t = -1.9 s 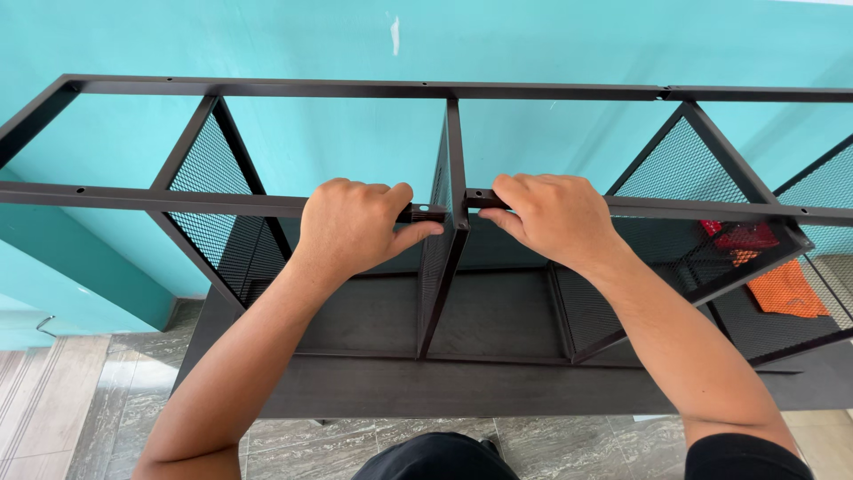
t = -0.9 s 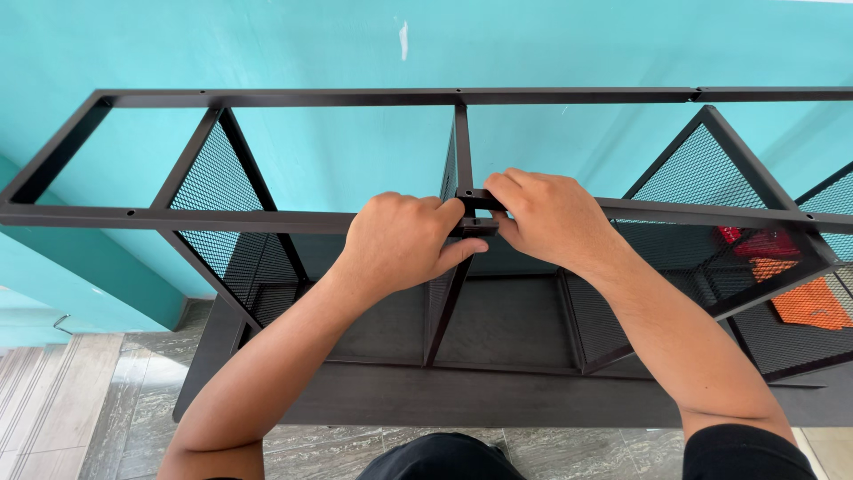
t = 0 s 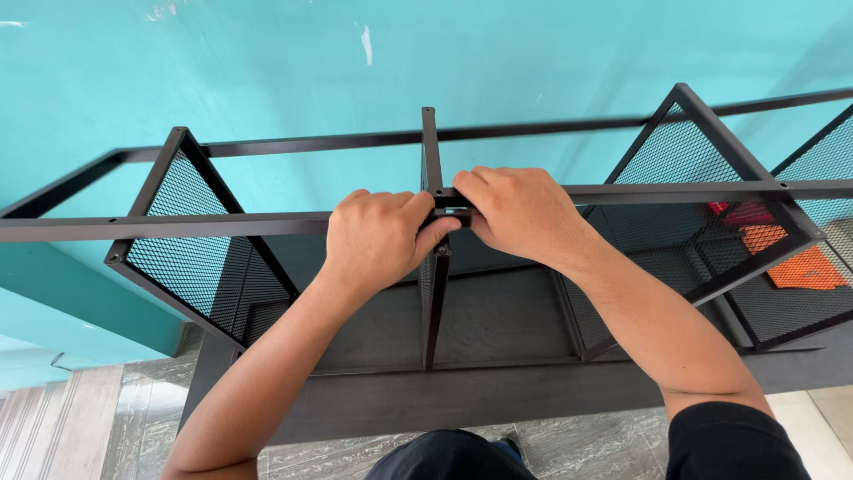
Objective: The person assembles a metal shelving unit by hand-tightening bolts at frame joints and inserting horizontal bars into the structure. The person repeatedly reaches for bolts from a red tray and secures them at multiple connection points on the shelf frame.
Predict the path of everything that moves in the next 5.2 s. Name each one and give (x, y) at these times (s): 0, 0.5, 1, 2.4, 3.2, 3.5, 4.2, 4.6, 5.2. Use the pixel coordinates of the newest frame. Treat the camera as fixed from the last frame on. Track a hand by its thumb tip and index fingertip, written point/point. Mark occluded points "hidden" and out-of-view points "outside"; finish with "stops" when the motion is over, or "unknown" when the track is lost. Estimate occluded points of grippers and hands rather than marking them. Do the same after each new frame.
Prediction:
U-shaped black metal frame: (367, 140) (367, 148) (363, 150) (358, 157) (362, 157) (363, 158) (364, 151) (388, 143) (377, 137)
long black metal bar: (762, 191) (772, 190) (773, 189) (751, 187) (775, 188) (776, 190) (810, 186) stops
right hand: (473, 211)/(472, 196) (481, 205)/(481, 191) (507, 203)/(523, 184) (608, 194)/(629, 190) (644, 188)/(667, 201) (643, 190)/(664, 196) (598, 358)/(605, 349) (494, 184)/(477, 187) (521, 120)/(508, 130)

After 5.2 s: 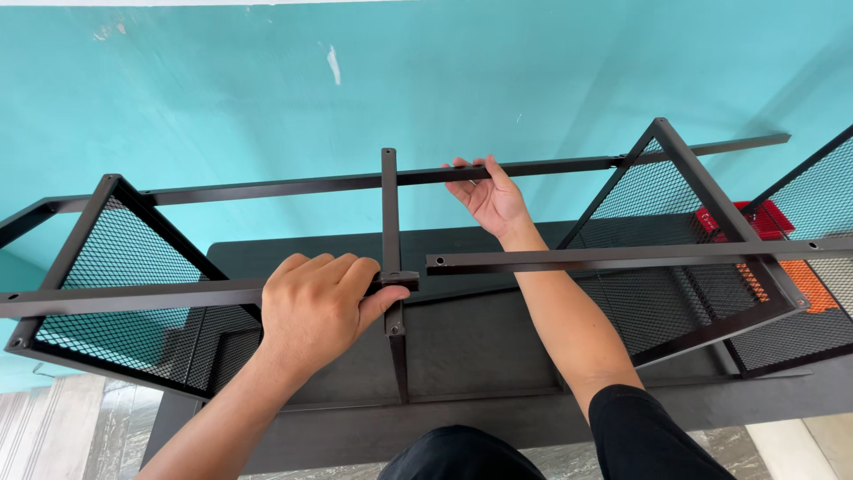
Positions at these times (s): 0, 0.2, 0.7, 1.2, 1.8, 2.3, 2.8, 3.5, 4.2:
U-shaped black metal frame: (327, 184) (324, 183) (326, 174) (325, 155) (324, 151) (317, 161) (321, 164) (302, 171) (333, 155)
left hand: (407, 292)/(361, 289) (407, 292)/(360, 289) (405, 289)/(359, 284) (401, 292)/(350, 282) (392, 329)/(338, 310) (390, 352)/(340, 331) (391, 360)/(342, 342) (367, 362)/(332, 325) (388, 306)/(335, 219)
right hand: (492, 155)/(477, 165) (493, 150)/(477, 162) (492, 141)/(478, 152) (502, 113)/(486, 126) (518, 118)/(501, 130) (518, 130)/(501, 140) (521, 131)/(506, 139) (510, 190)/(503, 173) (810, 397)/(763, 342)

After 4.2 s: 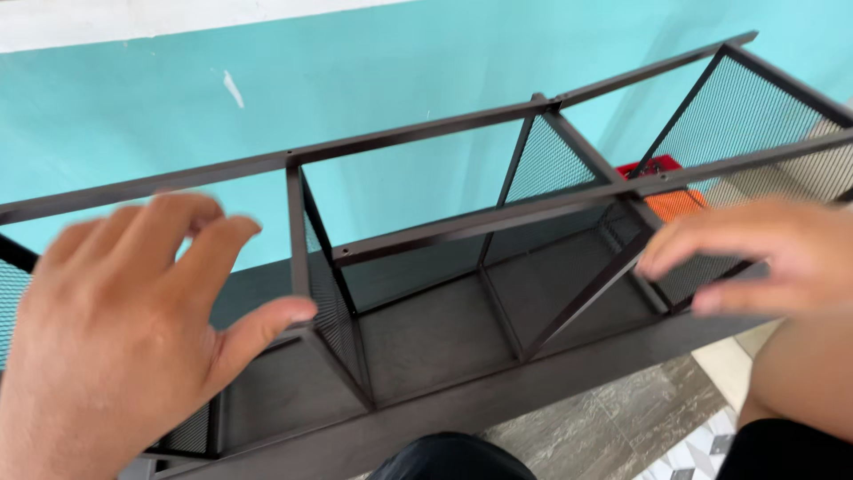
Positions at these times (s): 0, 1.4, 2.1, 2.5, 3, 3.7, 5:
U-shaped black metal frame: (213, 173) (279, 121) (251, 123) (249, 129) (251, 136) (278, 145) (246, 183)
short black metal bar: (660, 67) (703, 28) (731, 37) (742, 49) (749, 39) (583, 141) (583, 141)
left hand: (305, 314)/(231, 238) (425, 113)/(404, 116) (402, 111)/(380, 114) (400, 116)/(380, 118) (406, 128)/(388, 128) (432, 133)/(415, 129) (175, 304)/(143, 326)
right hand: (695, 311)/(652, 274) (582, 85)/(576, 76) (581, 110)/(567, 103) (569, 127)/(558, 119) (575, 128)/(555, 111) (487, 116)/(479, 100) (478, 113)/(479, 109)

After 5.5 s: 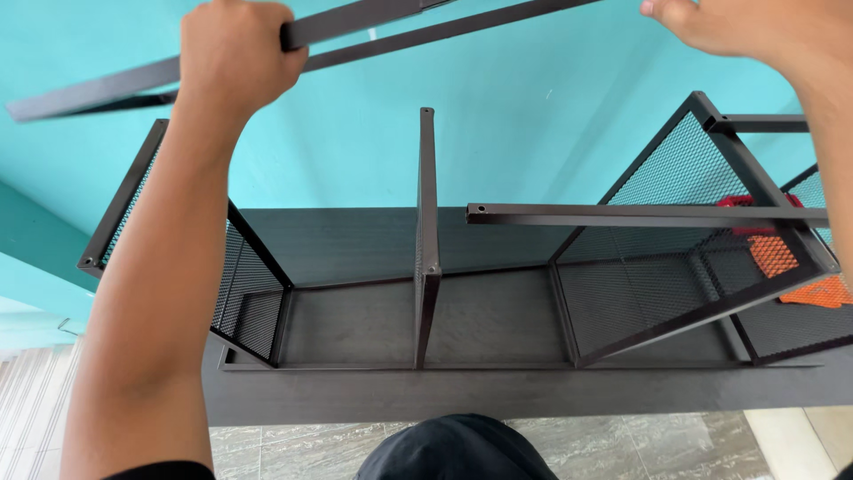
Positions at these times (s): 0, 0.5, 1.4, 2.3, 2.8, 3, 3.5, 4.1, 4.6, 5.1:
U-shaped black metal frame: (373, 48) (363, 152) (428, 212) (434, 215) (428, 215) (433, 197) (439, 199) (444, 202) (448, 202) (439, 204)
left hand: (285, 49)/(277, 50) (360, 99)/(350, 94) (427, 179)/(414, 176) (427, 182)/(423, 167) (365, 187)/(350, 184) (384, 177)/(371, 168) (386, 169)/(377, 161) (402, 220)/(407, 214) (405, 220)/(422, 203) (408, 214)/(425, 199)
right hand: (644, 2)/(673, 11) (676, 387)/(656, 329) (463, 341)/(461, 308) (446, 356)/(456, 313) (453, 354)/(461, 309) stops

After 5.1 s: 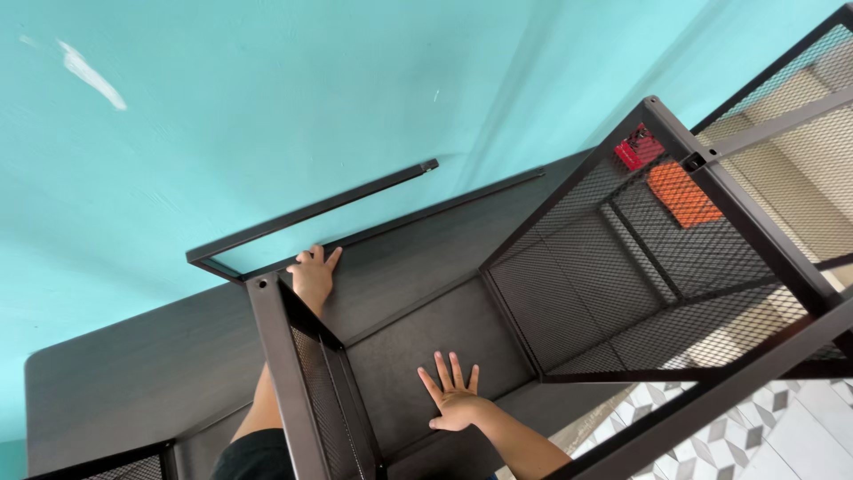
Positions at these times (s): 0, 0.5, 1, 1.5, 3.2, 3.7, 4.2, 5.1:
long black metal bar: (820, 331) (820, 331) (820, 331) (820, 331) outside (522, 153) (300, 115) (353, 266)
left hand: (323, 268)/(338, 245) (316, 274)/(332, 256) (263, 392)/(256, 362) outside (689, 380)/(697, 386) unknown
right hand: (431, 425)/(421, 369) (428, 425)/(420, 366) (422, 424)/(414, 372) (526, 440)/(500, 401) unknown

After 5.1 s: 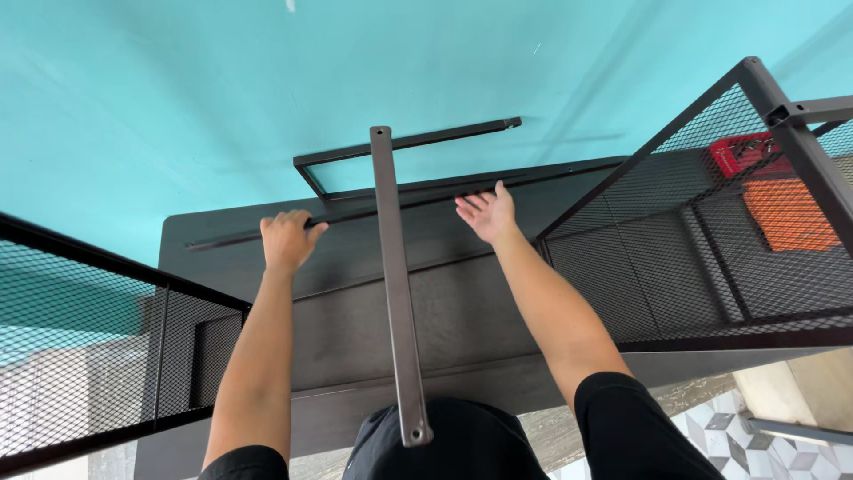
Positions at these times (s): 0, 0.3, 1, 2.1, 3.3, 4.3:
long black metal bar: (413, 203) (400, 215) (408, 225) (414, 223) (431, 212) (431, 212)
left hand: (327, 224)/(309, 222) (331, 236)/(316, 235) (332, 252)/(330, 246) (360, 254)/(352, 243) (341, 250)/(338, 235) (397, 383)/(399, 365)
right hand: (502, 181)/(480, 191) (464, 237)/(475, 228) (440, 326)/(463, 283) (431, 327)/(457, 283) (430, 332)/(452, 286) outside

